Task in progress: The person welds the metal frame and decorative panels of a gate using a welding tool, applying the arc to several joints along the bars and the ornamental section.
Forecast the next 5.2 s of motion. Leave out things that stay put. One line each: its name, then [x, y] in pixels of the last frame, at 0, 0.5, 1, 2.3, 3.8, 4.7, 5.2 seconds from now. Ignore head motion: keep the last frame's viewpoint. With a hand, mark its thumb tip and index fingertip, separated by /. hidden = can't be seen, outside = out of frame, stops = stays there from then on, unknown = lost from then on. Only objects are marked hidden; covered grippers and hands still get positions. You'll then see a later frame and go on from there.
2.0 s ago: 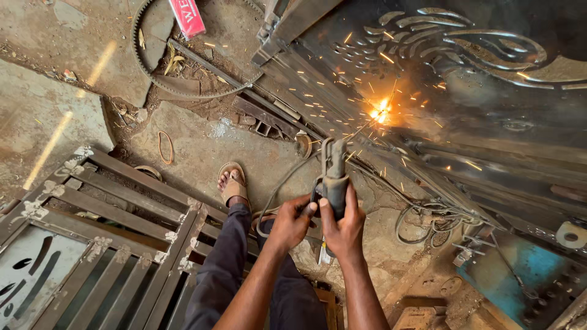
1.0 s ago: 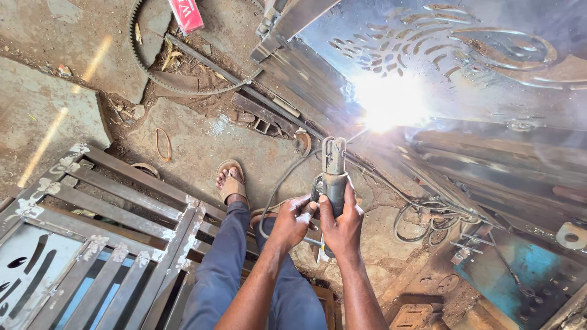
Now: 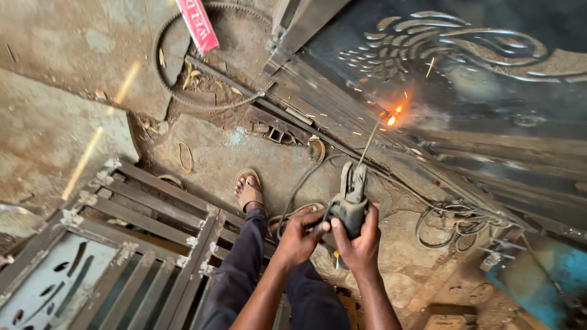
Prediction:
welding electrode holder with rod: [350, 204] [364, 249] [396, 242] [430, 234] [424, 237] [416, 221] [414, 220]
left hand: [327, 225]/[330, 214] [348, 278]/[341, 253] [384, 274]/[375, 254] [408, 249]/[403, 232] [401, 252]/[398, 243] [393, 236]/[391, 230] [390, 236]/[390, 228]
right hand: [337, 219]/[356, 198] [342, 258]/[355, 239] [375, 249]/[383, 232] [422, 239]/[426, 233] [423, 253]/[442, 242] [421, 242]/[445, 228] [417, 240]/[439, 227]

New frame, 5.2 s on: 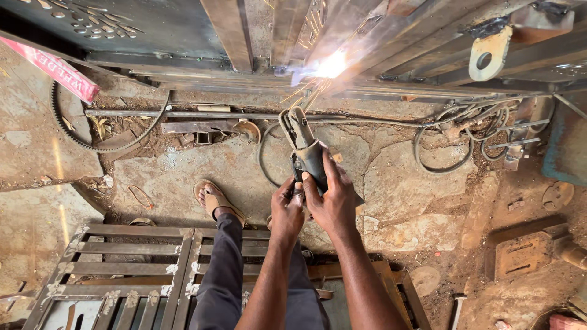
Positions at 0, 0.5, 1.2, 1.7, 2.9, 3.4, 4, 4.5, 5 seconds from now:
welding electrode holder with rod: [308, 152] [309, 151] [311, 150] [313, 149] [317, 148] [315, 151] [317, 151] [313, 167] [295, 180]
left hand: [302, 182]/[306, 173] [304, 181]/[308, 173] [304, 182]/[308, 172] [304, 181]/[308, 170] [306, 181]/[311, 169] [307, 182]/[310, 170] [308, 181]/[313, 171] [306, 193]/[308, 181] [285, 206]/[286, 196]
right hand: [305, 174]/[325, 147] [307, 174]/[326, 146] [308, 174]/[329, 146] [310, 172]/[332, 145] [313, 171]/[333, 144] [312, 173]/[330, 144] [314, 173]/[333, 144] [312, 184]/[326, 159] [290, 198]/[299, 176]

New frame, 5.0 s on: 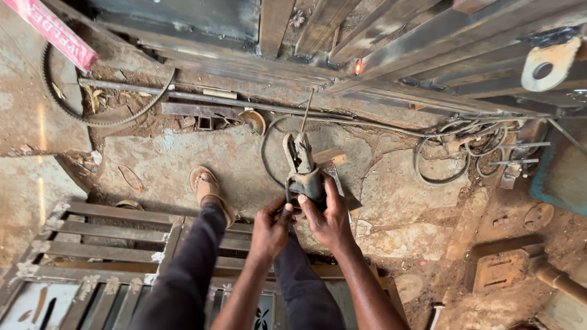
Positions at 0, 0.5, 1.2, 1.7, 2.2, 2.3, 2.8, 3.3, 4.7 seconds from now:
welding electrode holder with rod: [306, 176] [296, 174] [272, 153] [282, 156] [287, 156] [288, 154] [291, 150] [288, 151] [293, 154]
left hand: [292, 203]/[293, 191] [283, 201]/[284, 191] [273, 176]/[279, 169] [281, 177]/[289, 175] [286, 175]/[295, 175] [286, 174]/[295, 173] [288, 171]/[297, 171] [287, 170]/[296, 170] [288, 176]/[296, 183]
right hand: [302, 195]/[313, 172] [294, 193]/[304, 173] [272, 178]/[281, 154] [279, 183]/[286, 162] [286, 181]/[296, 159] [287, 181]/[298, 158] [289, 180]/[301, 158] stops

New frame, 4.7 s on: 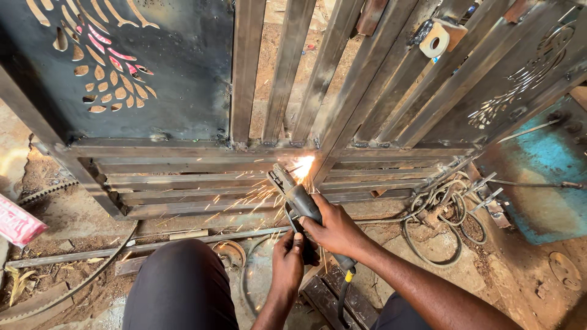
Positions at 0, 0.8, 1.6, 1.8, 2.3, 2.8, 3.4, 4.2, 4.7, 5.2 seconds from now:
welding electrode holder with rod: [297, 196] [296, 219] [300, 215] [298, 215] [297, 218] [301, 215] [298, 218] [299, 218] stops
left hand: [299, 232]/[310, 242] [307, 250]/[314, 247] [306, 245]/[313, 243] [305, 243]/[313, 243] [307, 246]/[313, 243] [308, 245]/[315, 245] [308, 248]/[314, 246] [309, 243]/[316, 245] stops
right hand: [304, 220]/[307, 200] [305, 242]/[307, 220] [308, 236]/[310, 218] [306, 236]/[310, 214] [308, 238]/[308, 216] [309, 236]/[311, 219] [309, 237]/[310, 216] [309, 238]/[311, 214] [310, 236]/[311, 217] [311, 236]/[314, 218]

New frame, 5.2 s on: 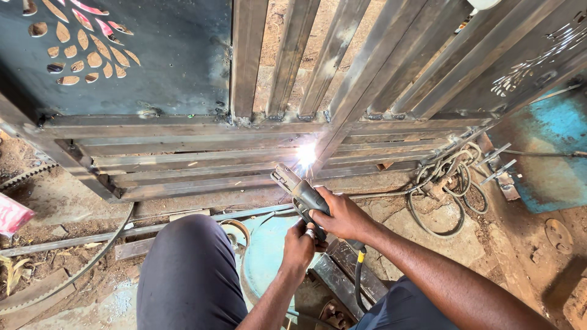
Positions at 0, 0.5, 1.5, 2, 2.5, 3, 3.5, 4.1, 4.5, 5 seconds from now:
welding electrode holder with rod: [304, 192] [304, 192] [303, 192] [306, 191] [303, 211] [302, 205] [304, 204] [304, 202] stops
left hand: [312, 221]/[321, 225] [312, 227]/[320, 224] [311, 221]/[319, 224] [313, 220]/[321, 225] [318, 237]/[323, 233] [317, 233]/[317, 227] [317, 234]/[309, 222] [316, 232]/[313, 221] stops
right hand: [312, 214]/[315, 194] [314, 213]/[316, 196] [312, 213]/[313, 194] [314, 212]/[313, 192] [316, 234]/[314, 209] [311, 225]/[316, 205] [309, 220]/[316, 199] stops

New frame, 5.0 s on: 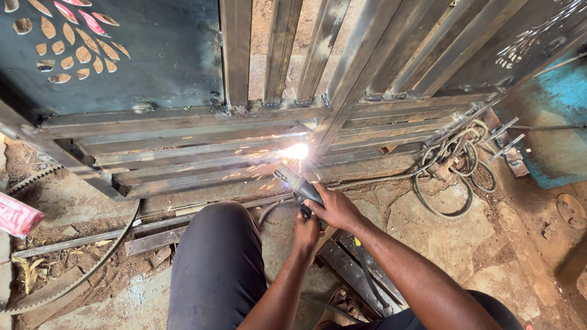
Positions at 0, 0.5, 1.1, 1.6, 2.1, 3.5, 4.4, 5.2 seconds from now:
welding electrode holder with rod: [302, 186] [302, 186] [301, 190] [295, 201] stops
left hand: [315, 214]/[314, 207] [314, 213]/[309, 207] [315, 216]/[313, 214] [312, 228]/[312, 224] [309, 225]/[306, 216] [306, 219]/[305, 214] [306, 214]/[304, 212] [307, 219]/[299, 214]
right hand: [306, 203]/[315, 183] [307, 203]/[315, 182] [307, 205]/[314, 188] [305, 217]/[307, 198] [301, 215]/[306, 196] stops

